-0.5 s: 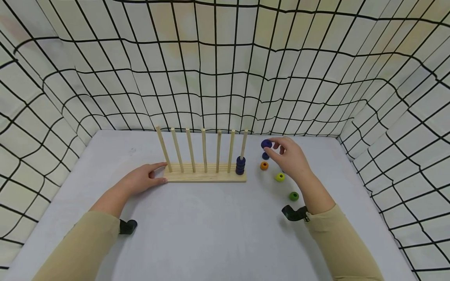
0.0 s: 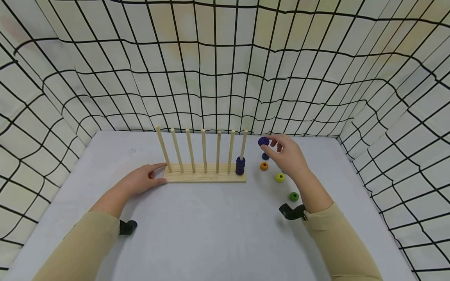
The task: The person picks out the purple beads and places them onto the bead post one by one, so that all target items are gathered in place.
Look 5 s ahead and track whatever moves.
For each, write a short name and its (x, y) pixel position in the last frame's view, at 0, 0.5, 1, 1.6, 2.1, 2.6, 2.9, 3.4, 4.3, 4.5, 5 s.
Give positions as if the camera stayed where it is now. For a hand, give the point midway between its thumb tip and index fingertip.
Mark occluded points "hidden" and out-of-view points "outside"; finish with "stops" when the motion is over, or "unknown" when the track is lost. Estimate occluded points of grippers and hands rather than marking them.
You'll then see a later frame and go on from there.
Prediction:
purple wooden bead: (264, 142) (263, 139) (259, 136) (253, 130) (250, 129) (248, 130) (247, 130) stops
right hand: (254, 142) (253, 140) (249, 136) (244, 131) (240, 130) (238, 131) (237, 131) stops

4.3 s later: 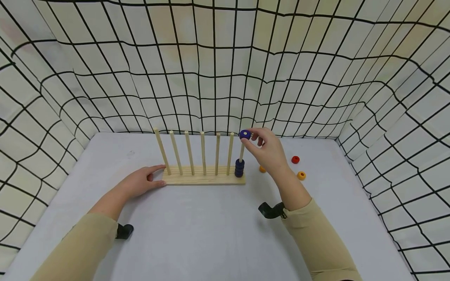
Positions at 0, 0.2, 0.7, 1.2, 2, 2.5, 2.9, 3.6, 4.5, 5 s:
purple wooden bead: (245, 135) (245, 135) (245, 135) (240, 159) stops
right hand: (235, 136) (235, 136) (236, 136) (239, 137) (250, 141) (259, 146) (268, 152) (279, 161) (280, 171) (278, 172)

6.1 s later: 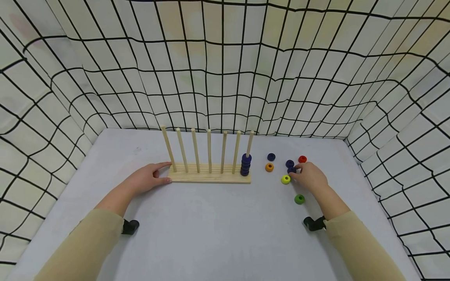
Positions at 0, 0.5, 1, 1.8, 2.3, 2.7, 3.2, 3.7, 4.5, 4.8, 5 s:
purple wooden bead: (292, 170) (292, 170) (293, 168) (289, 164) (286, 163) (282, 161) (279, 156) (275, 153) (270, 146) (268, 143) (267, 142)
right hand: (283, 172) (283, 171) (284, 169) (280, 166) (277, 164) (273, 161) (270, 157) (266, 154) (260, 147) (259, 144) (257, 142)

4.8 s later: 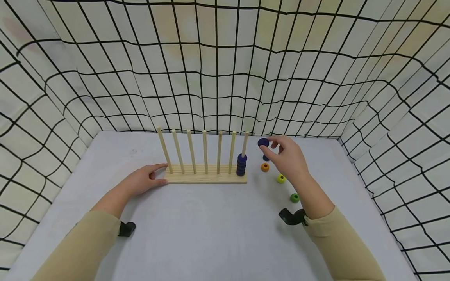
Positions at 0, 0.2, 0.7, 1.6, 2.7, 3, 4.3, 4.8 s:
purple wooden bead: (263, 143) (262, 141) (258, 137) (252, 131) (247, 132) (247, 133) (246, 135) (243, 153)
right hand: (254, 144) (253, 142) (249, 138) (243, 132) (238, 132) (237, 134) (238, 135) (240, 135)

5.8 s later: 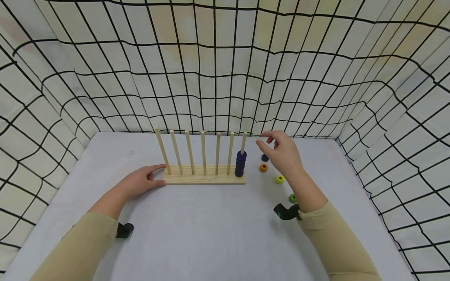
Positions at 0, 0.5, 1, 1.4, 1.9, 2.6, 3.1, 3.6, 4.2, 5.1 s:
right hand: (250, 139) (257, 141) (264, 145) (268, 150) (272, 156) (275, 162) (275, 164) (275, 164) (276, 166) (273, 164)

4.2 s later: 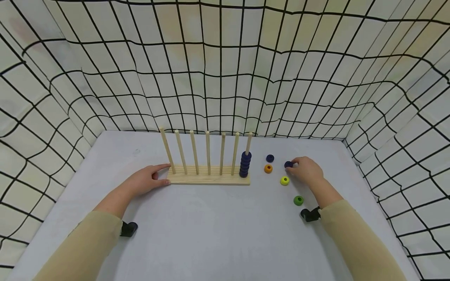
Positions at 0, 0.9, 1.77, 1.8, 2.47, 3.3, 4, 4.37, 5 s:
purple wooden bead: (288, 165) (286, 163) (280, 163) (280, 163) (276, 161) (267, 154) (264, 147) (262, 142) (259, 135)
right hand: (280, 167) (277, 164) (272, 165) (271, 165) (267, 164) (259, 156) (255, 148) (254, 143) (249, 137)

